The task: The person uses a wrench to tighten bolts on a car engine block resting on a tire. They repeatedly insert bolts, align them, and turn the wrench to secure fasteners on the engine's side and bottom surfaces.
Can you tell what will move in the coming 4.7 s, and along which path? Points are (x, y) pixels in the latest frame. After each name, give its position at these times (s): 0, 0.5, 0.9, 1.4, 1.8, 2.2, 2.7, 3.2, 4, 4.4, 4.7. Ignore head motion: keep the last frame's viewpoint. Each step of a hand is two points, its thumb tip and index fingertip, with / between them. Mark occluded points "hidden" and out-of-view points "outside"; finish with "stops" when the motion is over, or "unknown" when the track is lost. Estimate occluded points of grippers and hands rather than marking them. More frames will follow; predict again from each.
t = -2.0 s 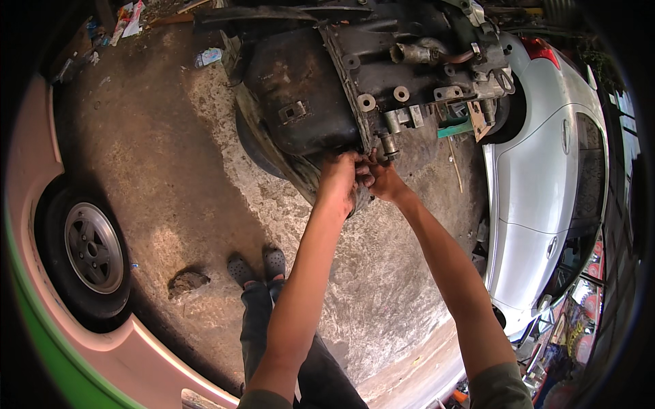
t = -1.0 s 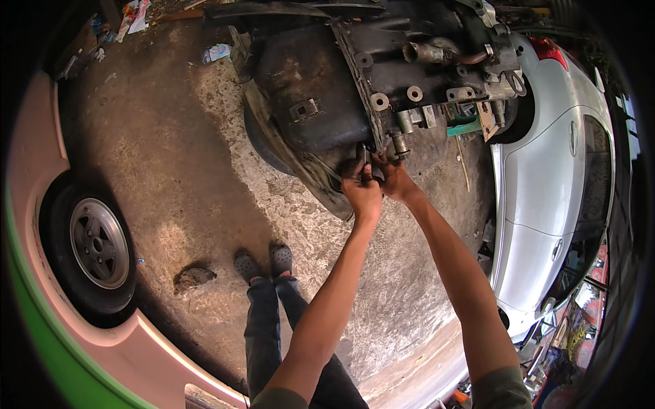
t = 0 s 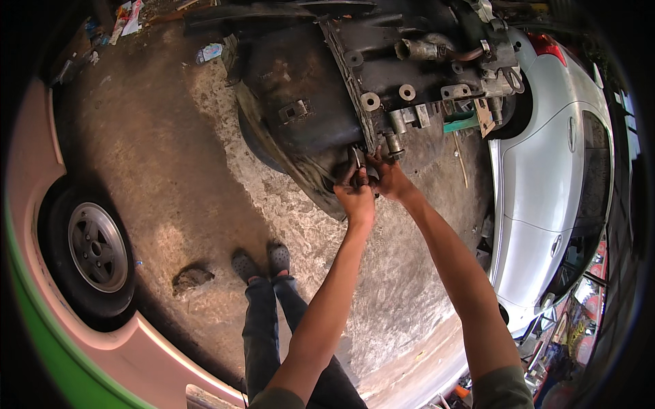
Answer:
left hand: (363, 168)/(358, 156) (355, 164)/(356, 152) (354, 151)/(360, 154) (362, 166)/(354, 154) (364, 169)/(357, 157) (354, 175)/(353, 162) (355, 166)/(357, 153) (360, 173)/(359, 159) (365, 171)/(357, 159) (369, 173)/(356, 165) (364, 157)/(359, 152)

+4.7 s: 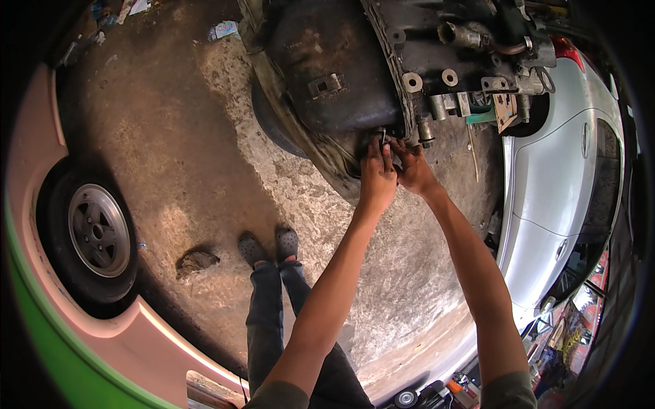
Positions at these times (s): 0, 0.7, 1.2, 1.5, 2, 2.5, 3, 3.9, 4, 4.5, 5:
left hand: (388, 142)/(383, 137) (381, 143)/(382, 136) (385, 137)/(387, 141) (381, 135)/(388, 139) (385, 146)/(392, 141) (384, 156)/(385, 149) (376, 156)/(378, 139) (384, 139)/(383, 145) (384, 137)/(384, 146) (386, 172)/(381, 148) (385, 169)/(384, 145)

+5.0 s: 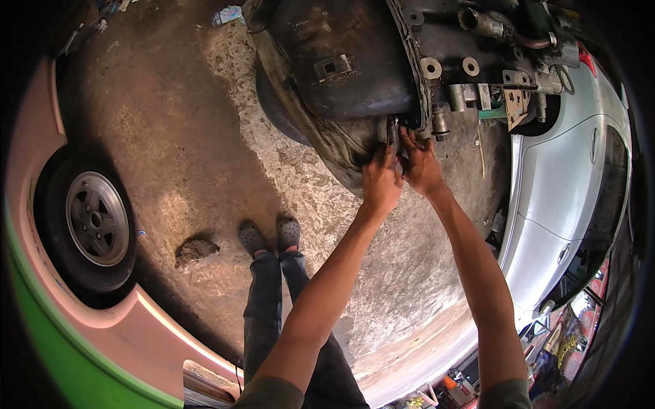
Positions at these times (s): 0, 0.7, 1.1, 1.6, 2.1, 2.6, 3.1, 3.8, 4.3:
left hand: (394, 160)/(394, 135) (388, 163)/(391, 143) (396, 138)/(391, 129) (393, 126)/(381, 114) (386, 136)/(382, 128) (392, 127)/(394, 123) (395, 124)/(401, 127) (393, 121)/(398, 124) (396, 140)/(397, 133)
right hand: (400, 158)/(405, 126) (396, 155)/(403, 126) (401, 151)/(401, 147) (403, 149)/(401, 150) (402, 144)/(398, 137) (403, 148)/(400, 136) (403, 148)/(397, 144) (403, 151)/(399, 145) (402, 147)/(400, 133)

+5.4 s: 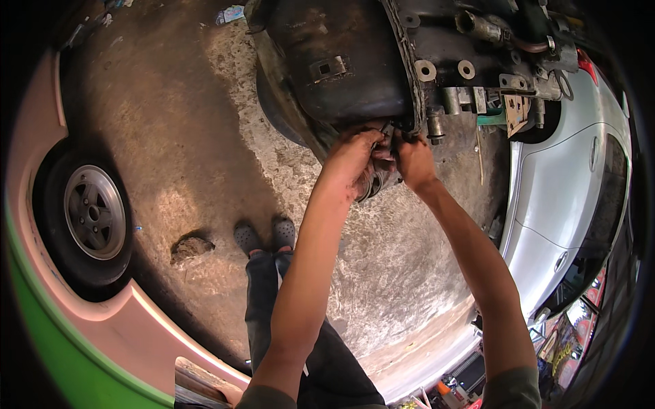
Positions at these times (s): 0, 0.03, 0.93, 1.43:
left hand: (380, 133)/(388, 130) (380, 131)/(388, 128) (394, 153)/(395, 144) (382, 149)/(382, 132)

